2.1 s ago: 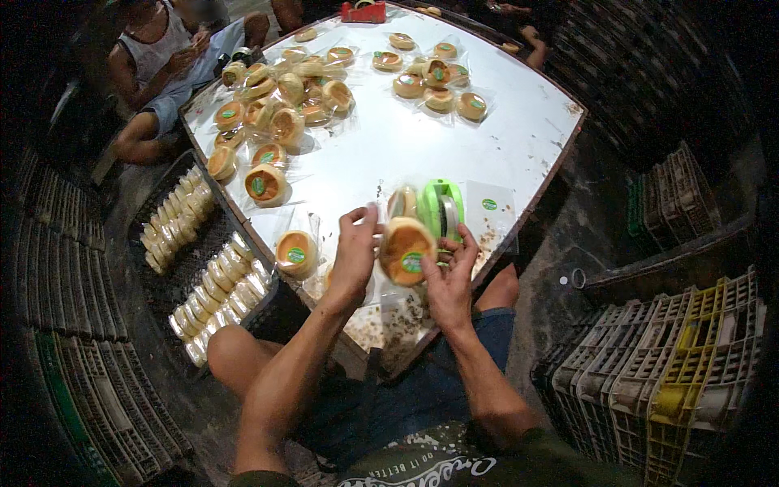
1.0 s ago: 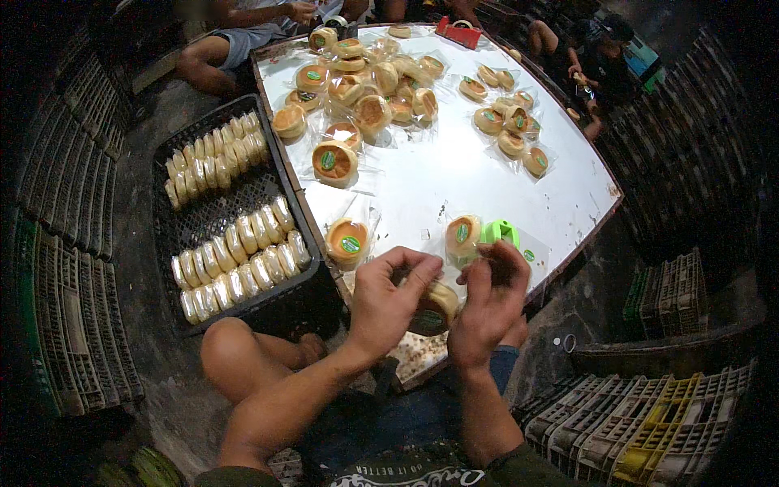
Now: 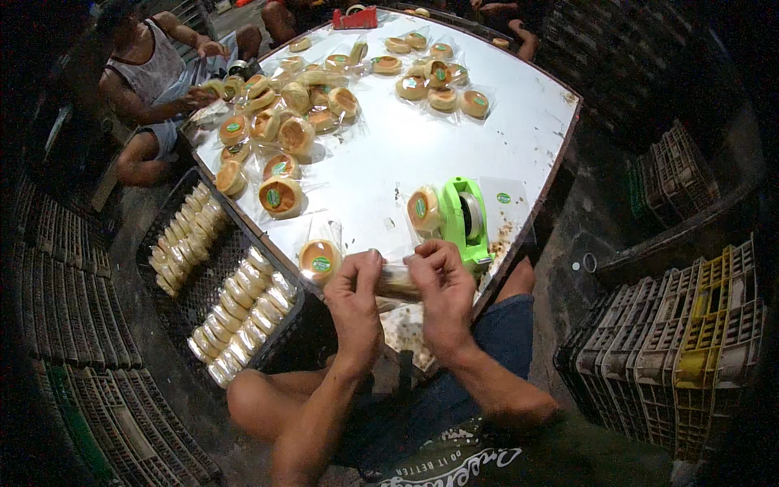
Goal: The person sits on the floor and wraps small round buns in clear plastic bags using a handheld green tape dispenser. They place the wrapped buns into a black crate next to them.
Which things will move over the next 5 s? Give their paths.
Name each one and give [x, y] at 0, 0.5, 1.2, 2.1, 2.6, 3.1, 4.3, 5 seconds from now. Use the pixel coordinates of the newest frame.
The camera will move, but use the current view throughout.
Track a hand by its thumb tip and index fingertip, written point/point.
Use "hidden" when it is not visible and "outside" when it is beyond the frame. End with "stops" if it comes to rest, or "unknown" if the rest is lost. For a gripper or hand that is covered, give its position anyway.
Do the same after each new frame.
round bun in clear bag: [397, 282] [403, 280] [401, 280] [407, 211] stops
round bun in clear bag: [365, 284] [365, 284] hidden [430, 274] [394, 279] [403, 303] [405, 282] [404, 284]
left hand: [389, 263]/[382, 269] [383, 247]/[365, 234] [396, 247]/[378, 232] [416, 270]/[395, 251] [355, 260]/[361, 259] [385, 258]/[384, 256] [386, 258]/[375, 250] [404, 262]/[388, 249]
right hand: [409, 265]/[416, 261] [483, 228]/[489, 237] [404, 271]/[399, 262] [426, 301]/[454, 261] [453, 226]/[450, 225] [423, 237]/[419, 219] [485, 247]/[491, 250] [409, 271]/[412, 253]

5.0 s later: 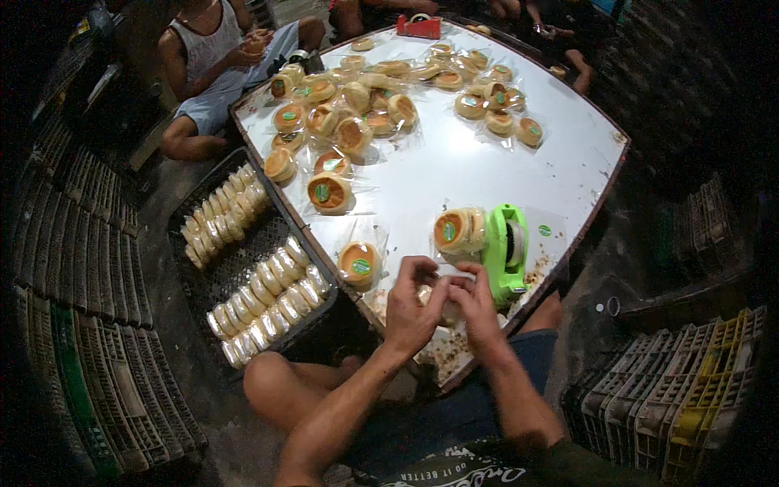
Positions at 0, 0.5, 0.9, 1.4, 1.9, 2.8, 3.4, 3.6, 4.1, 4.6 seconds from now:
round bun in clear bag: [438, 301] [429, 234] stops
round bun in clear bag: [359, 263] [359, 263] [439, 272] [450, 319] [425, 320] [443, 311] [432, 300] [437, 296] [409, 283] [417, 335]
left hand: [444, 279]/[431, 265] [418, 225]/[381, 214] [442, 249]/[385, 231] [430, 268]/[428, 273] [419, 266]/[425, 270] [446, 296]/[433, 285] [410, 271]/[402, 262] [411, 252]/[399, 242] [385, 252]/[392, 254] [410, 273]/[376, 240]
right hand: [446, 289]/[451, 272] [505, 270]/[507, 264] [454, 297]/[474, 270] [511, 260]/[504, 260] [446, 298]/[463, 270] [460, 286]/[463, 284] [469, 299]/[503, 258] [430, 303]/[470, 248] [408, 292]/[441, 235] [431, 291]/[428, 275]

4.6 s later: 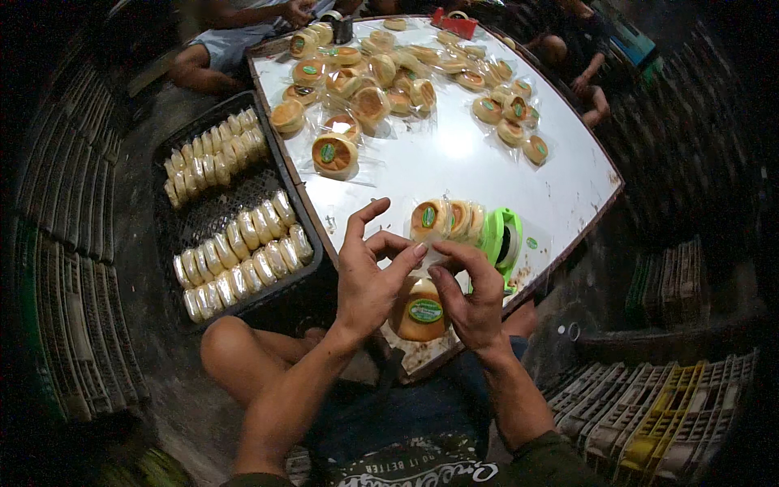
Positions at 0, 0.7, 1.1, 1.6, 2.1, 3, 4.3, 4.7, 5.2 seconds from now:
round bun in clear bag: [421, 312] [440, 291] [440, 291] [435, 310] [427, 286] [430, 273] [414, 211] stops
round bun in clear bag: [333, 155] [333, 155] [333, 155] [333, 155] [333, 155] [333, 155] [390, 196] [431, 295] [434, 290]
left hand: [420, 248]/[389, 208] [433, 272]/[430, 262] [433, 264]/[436, 257] [438, 270]/[412, 246] [422, 257]/[408, 244] [411, 245]/[402, 233] [409, 206]/[379, 167] [439, 274]/[421, 254] [411, 236]/[416, 239]
right hand: [436, 271]/[437, 254] [449, 272]/[456, 269] [452, 274]/[464, 256] [447, 284]/[455, 272] [464, 270]/[477, 254] [435, 268]/[439, 257] [410, 208]/[439, 167] [466, 274]/[466, 272] [513, 279]/[503, 277]

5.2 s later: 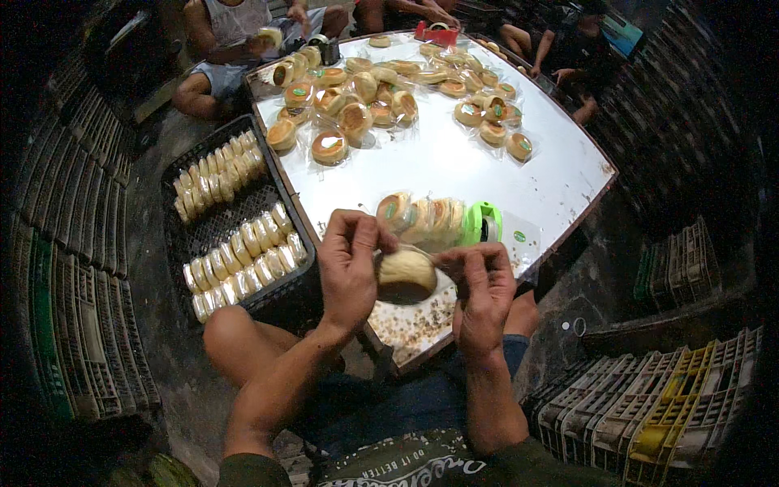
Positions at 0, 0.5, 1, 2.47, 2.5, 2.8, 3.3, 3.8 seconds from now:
round bun in clear bag: [404, 275] [397, 277] [370, 278] [396, 266] [399, 268] [405, 292] [382, 207] [386, 206]
round bun in clear bag: [329, 147] [329, 147] [329, 147] [329, 147] [329, 147] [329, 147] [329, 147] [319, 161]
left hand: [371, 221]/[377, 224] [411, 261]/[392, 240] [382, 260]/[379, 245] [374, 243]/[364, 233] [375, 245]/[366, 235] [400, 253]/[387, 239] [385, 209]/[368, 195] [272, 182]/[274, 188]
right hand: [472, 257]/[464, 256] [440, 240]/[438, 231] [385, 269]/[384, 248] [445, 286]/[440, 288] [428, 280]/[423, 280] [408, 272]/[402, 259] [391, 184]/[393, 180] [320, 163]/[340, 153]

